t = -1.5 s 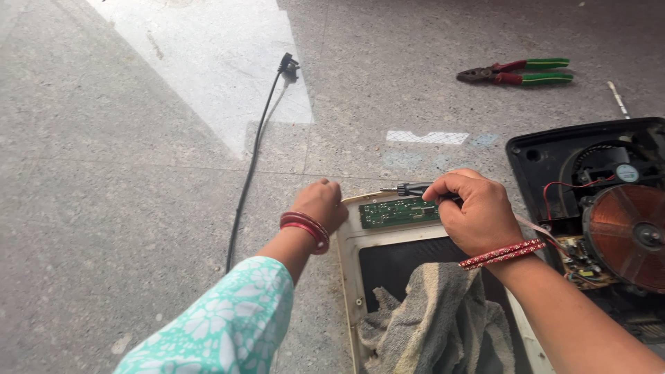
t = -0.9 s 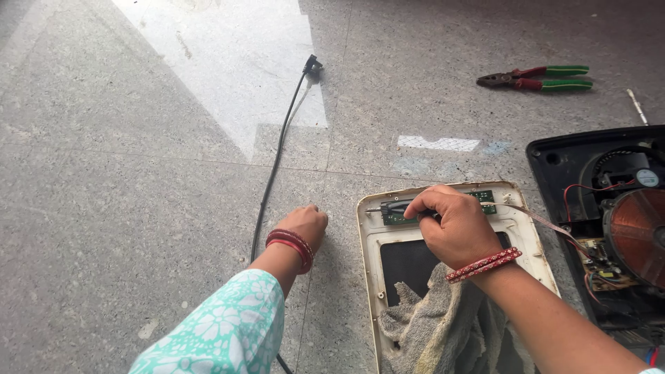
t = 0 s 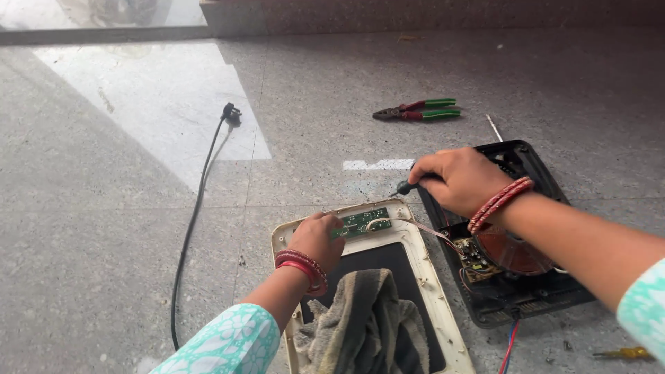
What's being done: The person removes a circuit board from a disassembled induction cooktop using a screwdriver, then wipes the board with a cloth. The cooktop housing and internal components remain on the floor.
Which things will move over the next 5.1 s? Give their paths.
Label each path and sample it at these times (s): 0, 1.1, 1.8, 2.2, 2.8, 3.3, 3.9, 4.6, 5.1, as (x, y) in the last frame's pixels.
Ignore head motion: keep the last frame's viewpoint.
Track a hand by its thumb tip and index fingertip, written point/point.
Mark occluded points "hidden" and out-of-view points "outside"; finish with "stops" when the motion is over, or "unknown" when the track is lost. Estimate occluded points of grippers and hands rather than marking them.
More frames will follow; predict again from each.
small black screwdriver: (406, 187) (419, 192) (415, 193) (413, 194) (413, 193) (413, 193) (411, 193) (406, 189) (405, 192)
left hand: (341, 241)/(339, 227) (388, 249)/(379, 214) (384, 251)/(383, 229) stops
right hand: (422, 185)/(413, 181) (423, 194)/(421, 182) (419, 195)/(417, 184) (413, 198)/(414, 189) (411, 195)/(416, 187) (411, 196)/(415, 188) (402, 195)/(420, 192) (395, 188)/(421, 187) (411, 194)/(410, 185)

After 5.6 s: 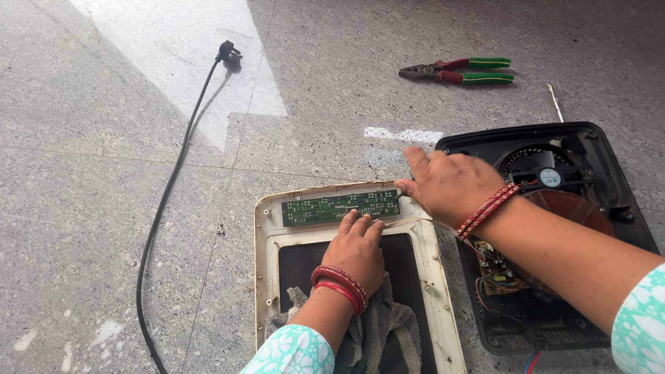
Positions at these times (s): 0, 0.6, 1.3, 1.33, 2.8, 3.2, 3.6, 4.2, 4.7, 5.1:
small black screwdriver: (406, 187) (411, 175) (423, 163) (424, 162) (393, 190) (409, 184) (416, 185) (410, 195) stops
left hand: (375, 250)/(378, 222) (375, 250)/(378, 221) (376, 221)/(382, 215) (376, 218)/(382, 213) (229, 225)/(228, 226) (262, 212)/(261, 205) (380, 228)/(388, 208) (377, 248)/(381, 241) stops
right hand: (404, 186)/(418, 167) (402, 187)/(408, 164) (452, 168)/(441, 167) (453, 168)/(444, 167) (415, 195)/(414, 194) (431, 186)/(427, 184) (433, 184)/(431, 176) (402, 203)/(413, 189) (394, 203)/(411, 192) (392, 202)/(412, 192)

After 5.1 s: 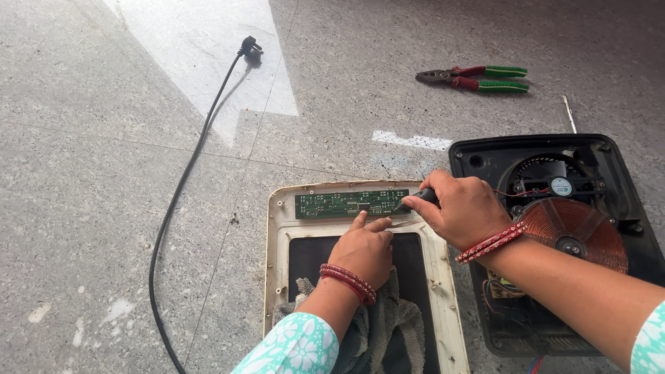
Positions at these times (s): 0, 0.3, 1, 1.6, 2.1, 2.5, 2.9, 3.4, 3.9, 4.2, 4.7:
small black screwdriver: (421, 196) (421, 196) (420, 196) (419, 196) (417, 198) (414, 190) (411, 195) (410, 197) (416, 193) (420, 190) (446, 179)
left hand: (388, 247)/(390, 237) (388, 247)/(389, 239) (388, 246)/(389, 241) (388, 246)/(388, 242) (389, 247)/(387, 242) (388, 247)/(387, 242) (389, 247)/(388, 242) (389, 247)/(388, 242) (392, 240)/(392, 238) (388, 219)/(393, 218) (380, 209)/(390, 209)
right hand: (407, 201)/(427, 193) (407, 200)/(429, 191) (404, 200)/(430, 193) (404, 199)/(429, 192) (398, 202)/(425, 196) (397, 201)/(421, 190) (401, 208)/(413, 190) (424, 204)/(411, 198) (423, 206)/(418, 204) (443, 202)/(433, 204) (470, 191)/(461, 191)

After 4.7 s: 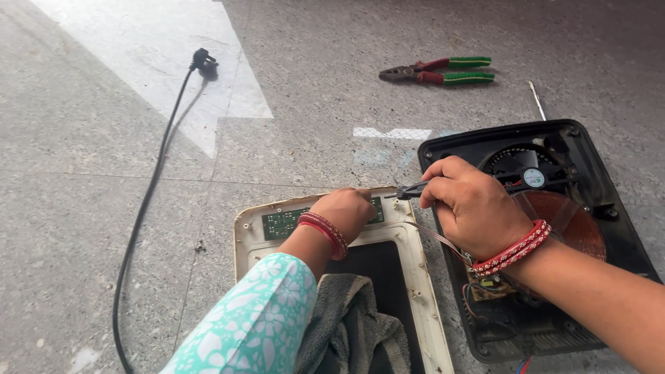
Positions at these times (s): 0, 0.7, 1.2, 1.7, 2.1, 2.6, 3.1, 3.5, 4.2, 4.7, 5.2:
small black screwdriver: (412, 190) (412, 194) (412, 198) (412, 198) (411, 200) (411, 202) (408, 204) (409, 206) (347, 170) (356, 174) (350, 186)
left hand: (352, 221)/(363, 219) (364, 212)/(363, 207) (368, 212)/(365, 209) (355, 221)/(361, 216) (363, 216)/(361, 212) (357, 221)/(361, 215) (368, 216)/(363, 212) (343, 196)/(338, 199) (213, 242)/(208, 248) (218, 237)/(213, 229) (279, 235)/(282, 210)
right hand: (438, 201)/(429, 201) (438, 204)/(429, 205) (438, 209)/(428, 210) (437, 208)/(427, 210) (435, 211)/(425, 213) (434, 210)/(423, 214) (432, 214)/(422, 217) (431, 214)/(422, 215) (356, 175)/(362, 168) (374, 176)/(376, 169) (352, 230)/(349, 202)

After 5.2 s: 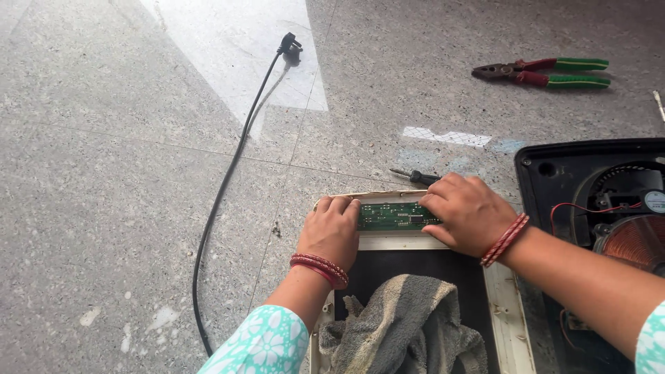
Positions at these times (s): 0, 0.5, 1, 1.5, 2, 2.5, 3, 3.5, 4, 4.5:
long green display circuit board: (393, 216) (391, 220) (404, 246) (508, 312) (608, 323) (629, 311) (564, 306) (485, 294) (473, 279) (523, 307)
grey striped cloth: (404, 328) (404, 328) (404, 328) (404, 328) (404, 328) (404, 328) (404, 328) (404, 328) (404, 328) outside
left hand: (350, 225)/(355, 200) (347, 222)/(351, 202) (360, 243)/(363, 235) (453, 340)/(429, 277) (532, 347)/(501, 303) (546, 355)/(511, 314) (520, 372)/(481, 321) (468, 277)/(466, 259) (463, 280)/(459, 257) (503, 308)/(488, 276)
right hand: (425, 229)/(425, 200) (425, 235)/(424, 200) (453, 247)/(456, 229) (553, 279)/(562, 272) (648, 270)/(656, 250) (655, 279)/(658, 221) (596, 248)/(569, 219) (512, 216)/(494, 194) (483, 346)/(484, 314) outside

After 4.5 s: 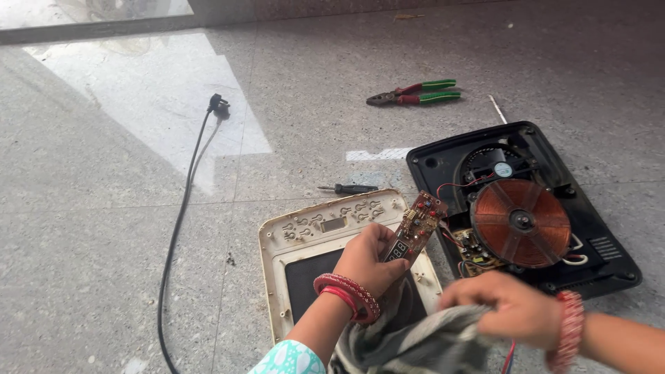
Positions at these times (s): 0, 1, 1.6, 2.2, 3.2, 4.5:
long green display circuit board: (401, 249) (443, 264) (432, 256) (420, 263) (435, 271) (438, 303)
grey striped cloth: (421, 344) (473, 325) (470, 309) (470, 309) (465, 327) (474, 321)
left hand: (405, 264)/(393, 244) (453, 277)/(434, 252) (439, 274)/(423, 251) (432, 274)/(421, 254) (441, 254)/(419, 260) (459, 273)/(448, 244)
right hand: (480, 327)/(480, 322) (463, 243)/(455, 232) (464, 192)/(460, 190) (485, 202)/(511, 216) (496, 274)/(497, 274) (489, 285)/(466, 252)

